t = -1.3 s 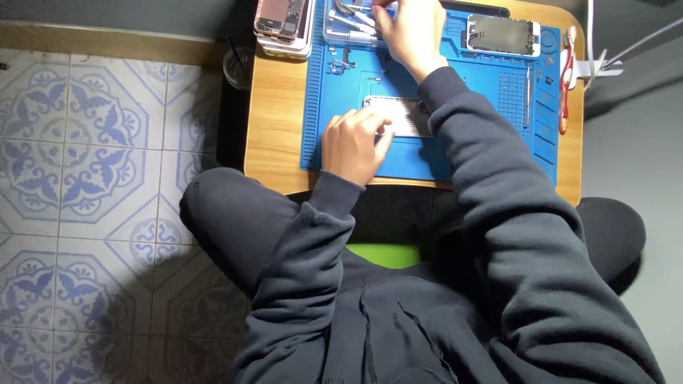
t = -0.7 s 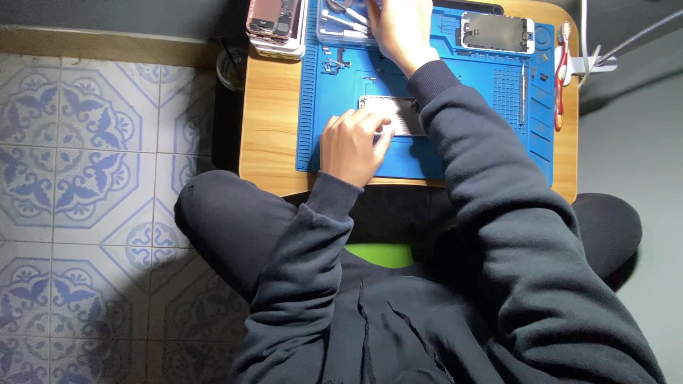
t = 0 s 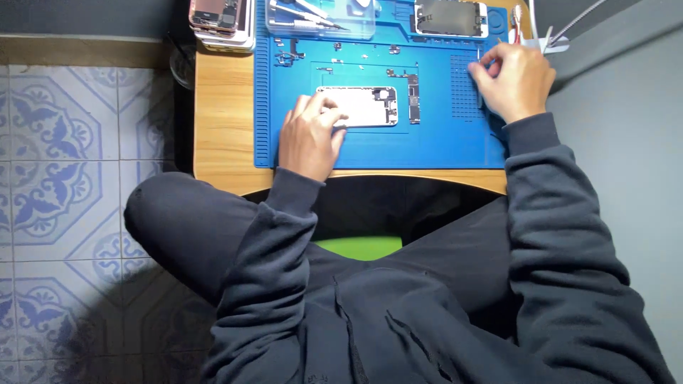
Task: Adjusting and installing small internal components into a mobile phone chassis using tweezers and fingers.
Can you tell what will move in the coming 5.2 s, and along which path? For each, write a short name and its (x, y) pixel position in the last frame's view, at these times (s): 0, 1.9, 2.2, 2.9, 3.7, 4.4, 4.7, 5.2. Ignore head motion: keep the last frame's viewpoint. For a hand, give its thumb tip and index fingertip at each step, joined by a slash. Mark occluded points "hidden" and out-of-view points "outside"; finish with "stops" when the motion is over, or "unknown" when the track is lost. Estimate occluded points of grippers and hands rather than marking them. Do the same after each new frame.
left hand: (339, 130)/(344, 120) (264, 29)/(263, 31) (255, 20)/(257, 27) (267, 26)/(261, 36) (365, 103)/(368, 105) (381, 112)/(383, 112) (380, 109)/(382, 111) (377, 106)/(380, 114)
right hand: (477, 62)/(487, 69) (479, 56)/(484, 61) (478, 53)/(483, 59) (476, 52)/(482, 56) (398, 110)/(394, 90) (387, 118)/(389, 109) (386, 114)/(389, 106) (384, 113)/(386, 106)

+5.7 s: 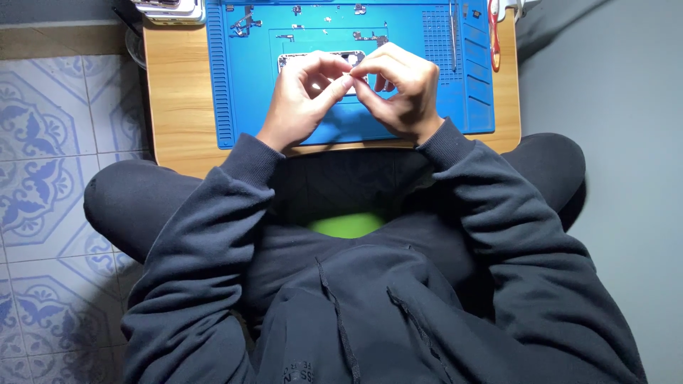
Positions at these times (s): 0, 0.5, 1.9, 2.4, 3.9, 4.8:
silver phone chassis: (323, 70) (323, 70) (323, 70) (319, 74) (304, 77) (313, 74)
left hand: (349, 82)/(350, 73) (346, 81)/(347, 74) (340, 84)/(343, 80) (302, 97)/(301, 95) (297, 92)/(297, 99) (300, 95)/(297, 74)
right hand: (355, 78)/(354, 73) (354, 77)/(355, 73) (351, 83)/(353, 81) (350, 77)/(351, 75) (337, 92)/(332, 86) (333, 97)/(324, 86)

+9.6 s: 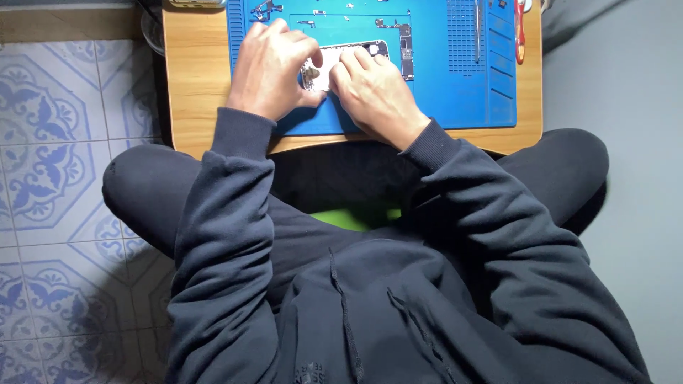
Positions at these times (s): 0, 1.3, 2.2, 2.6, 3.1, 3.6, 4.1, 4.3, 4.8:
left hand: (315, 82)/(310, 61) (312, 87)/(306, 59) (314, 87)/(300, 66) (315, 89)/(300, 70) (314, 88)/(298, 71) (315, 87)/(297, 73) (317, 87)/(298, 71) (316, 87)/(298, 71) (313, 88)/(304, 69)

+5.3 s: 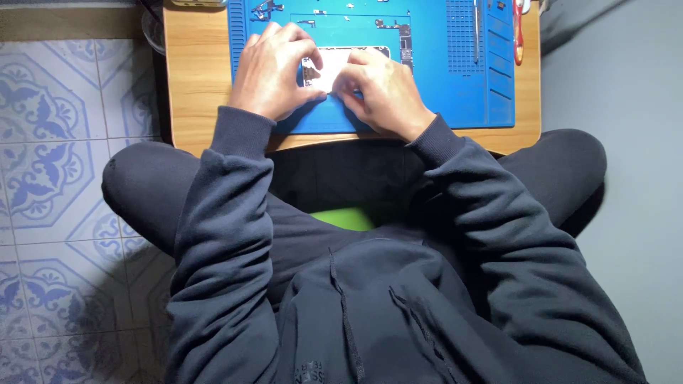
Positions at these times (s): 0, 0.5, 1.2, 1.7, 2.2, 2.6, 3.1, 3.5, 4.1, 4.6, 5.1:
left hand: (318, 90)/(310, 66) (313, 88)/(307, 62) (310, 85)/(306, 64) outside/(240, 9) unknown
right hand: (347, 86)/(347, 89) (366, 76)/(362, 75) outside/(511, 18) outside/(505, 24) outside/(503, 25) outside/(497, 26) outside/(496, 26) outside/(492, 26) outside/(482, 17) (388, 63)/(400, 79) (354, 85)/(359, 86)

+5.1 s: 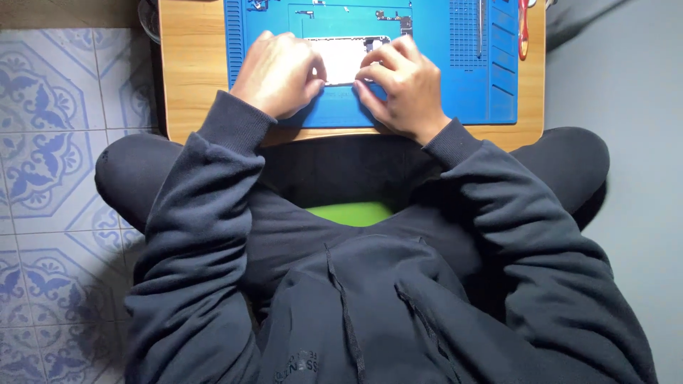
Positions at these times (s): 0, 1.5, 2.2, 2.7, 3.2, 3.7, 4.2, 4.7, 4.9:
left hand: (311, 75)/(313, 77) (313, 86)/(320, 44) (315, 88)/(327, 29) (317, 84)/(324, 38) stops
right hand: (357, 80)/(362, 81) (345, 87)/(342, 82) (346, 88)/(337, 84) (347, 91)/(335, 84) (346, 90)/(333, 80) (345, 88)/(335, 78) (349, 87)/(335, 80) (336, 83)/(332, 78) (337, 79)/(334, 76)

